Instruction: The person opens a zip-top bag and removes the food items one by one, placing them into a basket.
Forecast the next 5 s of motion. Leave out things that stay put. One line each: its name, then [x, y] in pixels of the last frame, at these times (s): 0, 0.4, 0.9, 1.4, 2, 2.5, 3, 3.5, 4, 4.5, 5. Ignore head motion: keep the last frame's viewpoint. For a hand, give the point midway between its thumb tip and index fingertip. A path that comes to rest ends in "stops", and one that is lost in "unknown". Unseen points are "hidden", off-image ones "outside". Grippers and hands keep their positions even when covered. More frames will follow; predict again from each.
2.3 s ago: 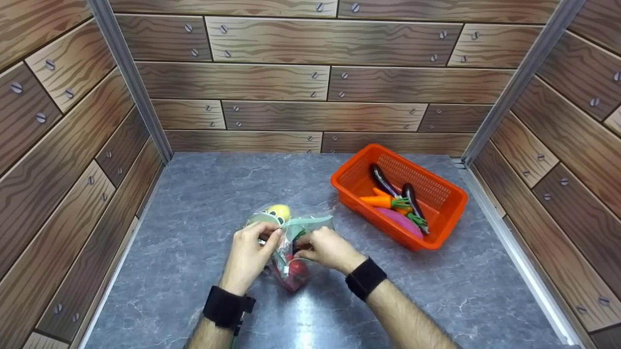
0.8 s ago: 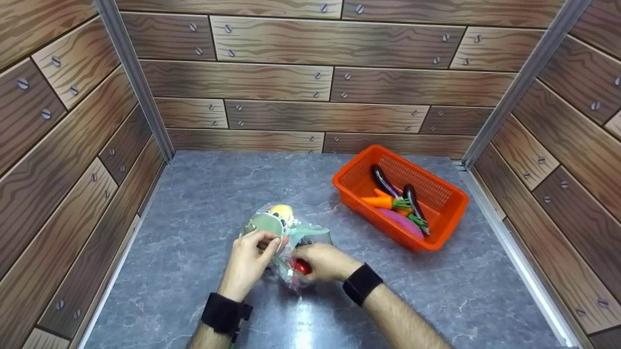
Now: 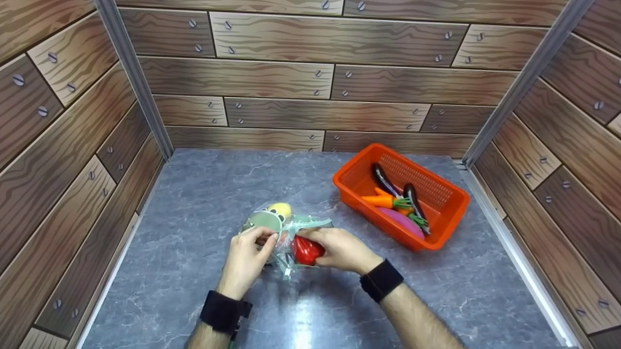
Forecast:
red bell pepper: [308, 250] [315, 240] [327, 230] [349, 213] [382, 202] [410, 201] [434, 201] [432, 206] stops
left hand: [287, 239] [290, 238] [291, 237] [292, 237] [291, 238] [290, 239] [289, 239] [289, 239] [289, 237] [295, 230] [297, 227]
right hand: [314, 251] [324, 241] [336, 231] [358, 213] [389, 202] [417, 203] [442, 202] [442, 207] [444, 202] [418, 191] [389, 196]

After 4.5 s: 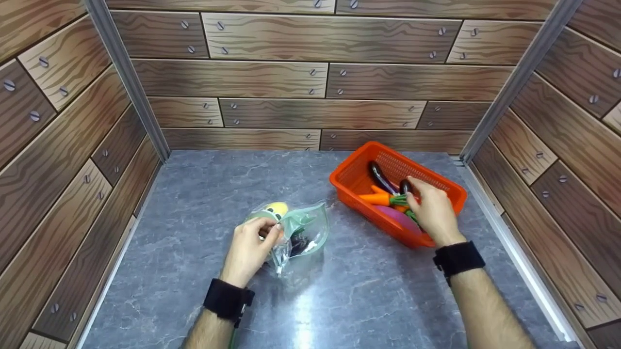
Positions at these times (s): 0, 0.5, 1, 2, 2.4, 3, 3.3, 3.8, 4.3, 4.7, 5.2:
dark purple eggplant: [299, 243] [299, 243] [299, 243] [299, 243] [299, 243] [299, 243] [295, 251] [297, 256] [298, 255] [298, 251] [302, 244]
right hand: [414, 189] [385, 194] [359, 206] [321, 235] [308, 243] [306, 253] [307, 255] [307, 261] [309, 258] [315, 248] [322, 240]

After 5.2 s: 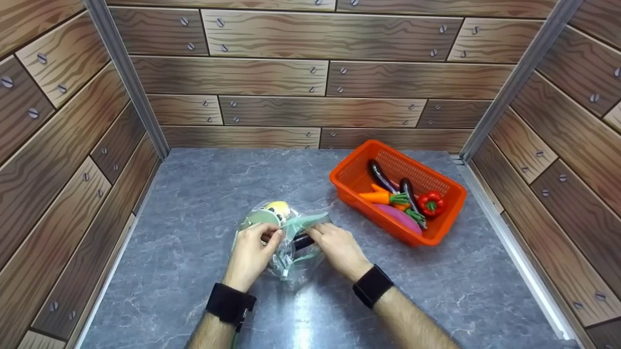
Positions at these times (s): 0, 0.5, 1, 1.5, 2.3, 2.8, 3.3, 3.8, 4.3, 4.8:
dark purple eggplant: [302, 242] [308, 235] [316, 226] [326, 217] [344, 199] [364, 185] [376, 182] [382, 189] [387, 186] [378, 185]
right hand: [322, 238] [334, 232] [342, 223] [355, 215] [376, 200] [394, 190] [403, 190] [405, 196] [409, 191] [406, 187]

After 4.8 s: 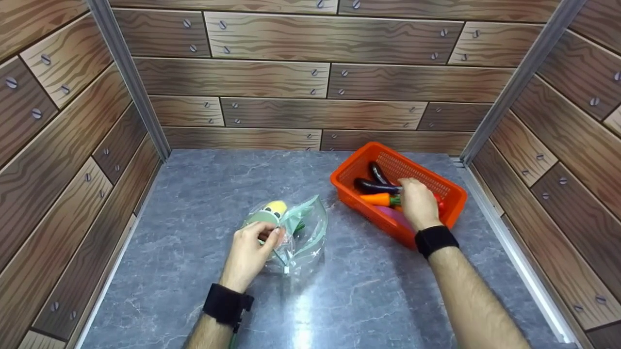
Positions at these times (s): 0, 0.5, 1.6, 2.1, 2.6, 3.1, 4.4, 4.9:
orange carrot with green top: hidden hidden [279, 214] [279, 214] [279, 214] [279, 214] [281, 216] [283, 226]
right hand: [407, 189] [385, 190] [345, 215] [331, 226] [318, 233] [310, 240] [313, 243] [311, 249]

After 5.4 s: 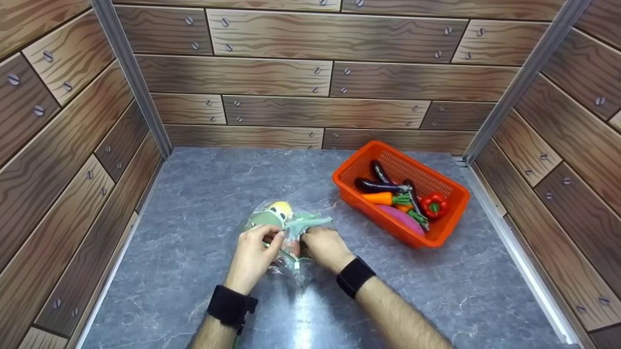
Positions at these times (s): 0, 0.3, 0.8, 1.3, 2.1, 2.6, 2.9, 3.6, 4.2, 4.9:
orange carrot with green top: [291, 239] [294, 243] [298, 240] [306, 237] [322, 224] [331, 215] [340, 210] [368, 198] [388, 185] [389, 186]
right hand: [315, 249] [316, 243] [322, 237] [330, 233] [348, 218] [362, 212] [370, 208] [398, 198] [419, 191] [417, 194]

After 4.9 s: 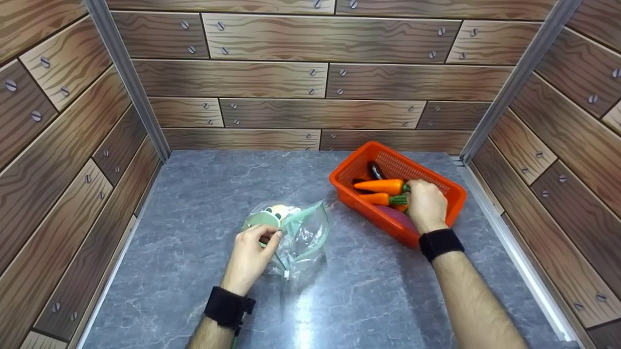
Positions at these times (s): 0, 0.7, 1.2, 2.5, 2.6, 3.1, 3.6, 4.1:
orange carrot with green top: [384, 186] [380, 190] [378, 201] stops
right hand: [413, 194] [412, 193] [403, 189] [357, 207] [353, 211] [335, 227] [317, 242] [310, 244]

